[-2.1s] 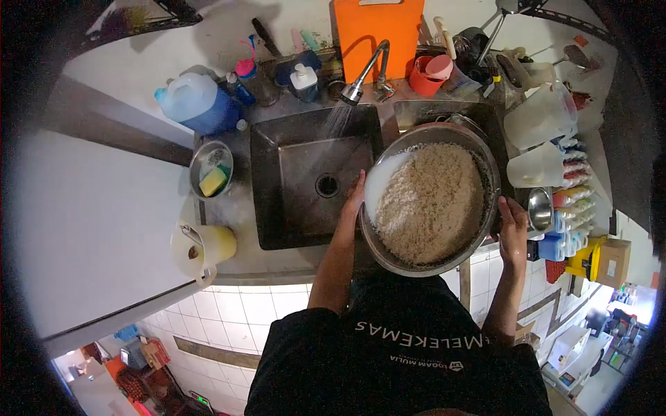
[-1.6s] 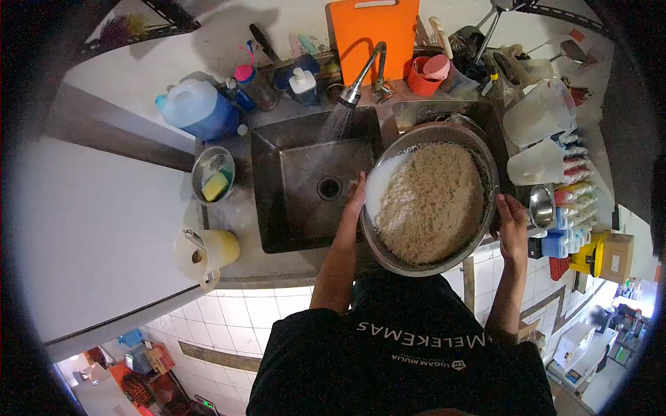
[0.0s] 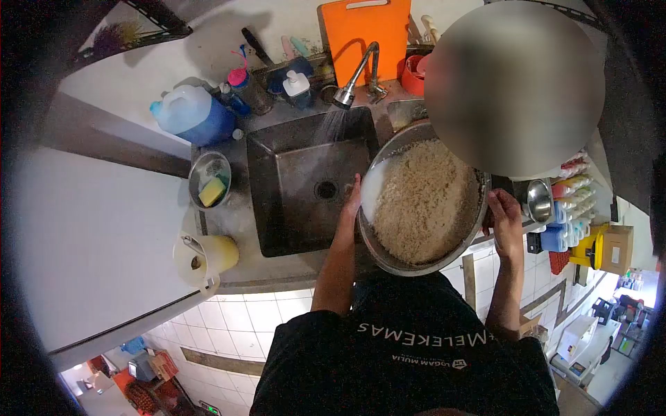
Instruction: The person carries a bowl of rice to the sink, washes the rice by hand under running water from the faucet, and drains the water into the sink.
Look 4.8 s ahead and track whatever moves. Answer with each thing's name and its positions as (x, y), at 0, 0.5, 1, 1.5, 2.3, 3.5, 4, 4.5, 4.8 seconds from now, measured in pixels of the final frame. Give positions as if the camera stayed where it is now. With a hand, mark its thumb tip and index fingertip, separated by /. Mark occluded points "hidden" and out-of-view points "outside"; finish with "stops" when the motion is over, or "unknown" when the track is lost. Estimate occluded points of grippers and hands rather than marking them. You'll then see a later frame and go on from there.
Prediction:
large steel bowl of rice: (425, 199) (420, 198) (417, 200) (410, 203) (420, 195) stops
left hand: (355, 175)/(371, 181) (362, 184)/(373, 190) (393, 184)/(397, 188) (385, 181)/(390, 182) (356, 169)/(360, 178) (353, 173)/(370, 186) (354, 176)/(367, 183) (352, 177)/(366, 186) (349, 175)/(366, 178)
right hand: (493, 192)/(486, 202) (489, 201)/(483, 197) (491, 204)/(486, 202) (478, 206)/(478, 199) (483, 194)/(482, 192) stops

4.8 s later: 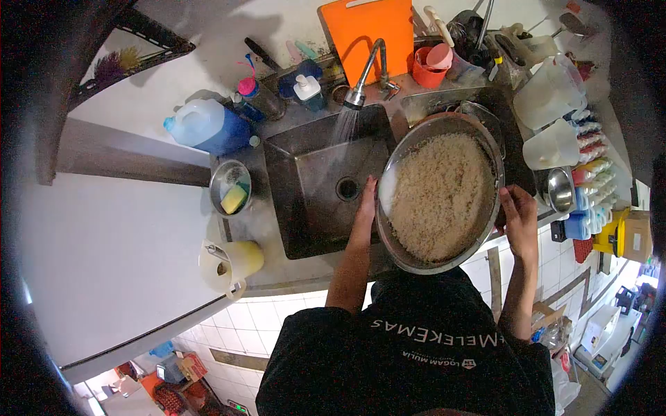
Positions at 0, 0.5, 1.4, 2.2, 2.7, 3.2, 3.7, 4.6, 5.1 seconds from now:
left hand: (368, 175)/(386, 177) (368, 178)/(387, 179) (367, 180)/(382, 178) (368, 179)/(386, 179) (368, 179)/(384, 179) (367, 179)/(381, 177) (365, 178)/(382, 177) (351, 171)/(364, 173) (310, 153)/(315, 158)
right hand: (504, 189)/(500, 196) (504, 187)/(500, 198) (498, 186)/(495, 196) (496, 184)/(492, 194) (495, 185)/(491, 194) (495, 184)/(492, 194) (492, 184)/(489, 192) (514, 198)/(508, 203) (499, 211)/(489, 216)

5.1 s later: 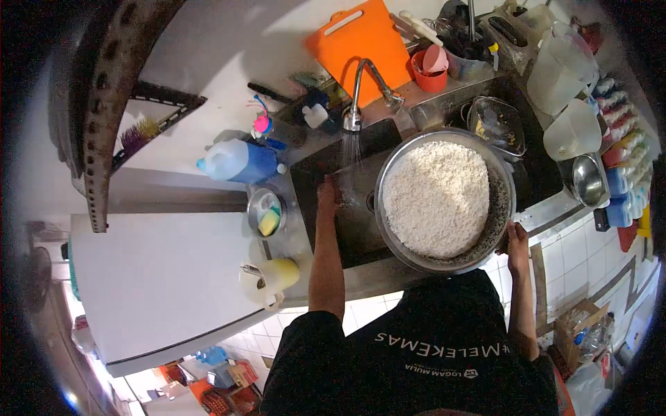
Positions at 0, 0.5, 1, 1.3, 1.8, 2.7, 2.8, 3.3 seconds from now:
large steel bowl of rice: (444, 202) (438, 193) (439, 193) (436, 191) (432, 191) (429, 192) stops
chrome gooseneck faucet spout: (357, 88) (382, 96) (392, 92) (392, 92) (392, 92) (392, 92) (392, 92) (386, 94)
left hand: (330, 177)/(335, 181) (377, 121)/(379, 135) (416, 150)/(432, 144) (400, 146)/(418, 139) (388, 183)/(384, 159) (371, 216)/(359, 198) (372, 217)/(360, 199) (377, 222)/(371, 211)
right hand: (512, 220)/(503, 226) (505, 205)/(495, 211) (507, 203)/(496, 207) (504, 206)/(494, 210) (499, 215)/(489, 216) (412, 142)/(405, 145) (403, 143)/(398, 146) (390, 117)/(389, 107)

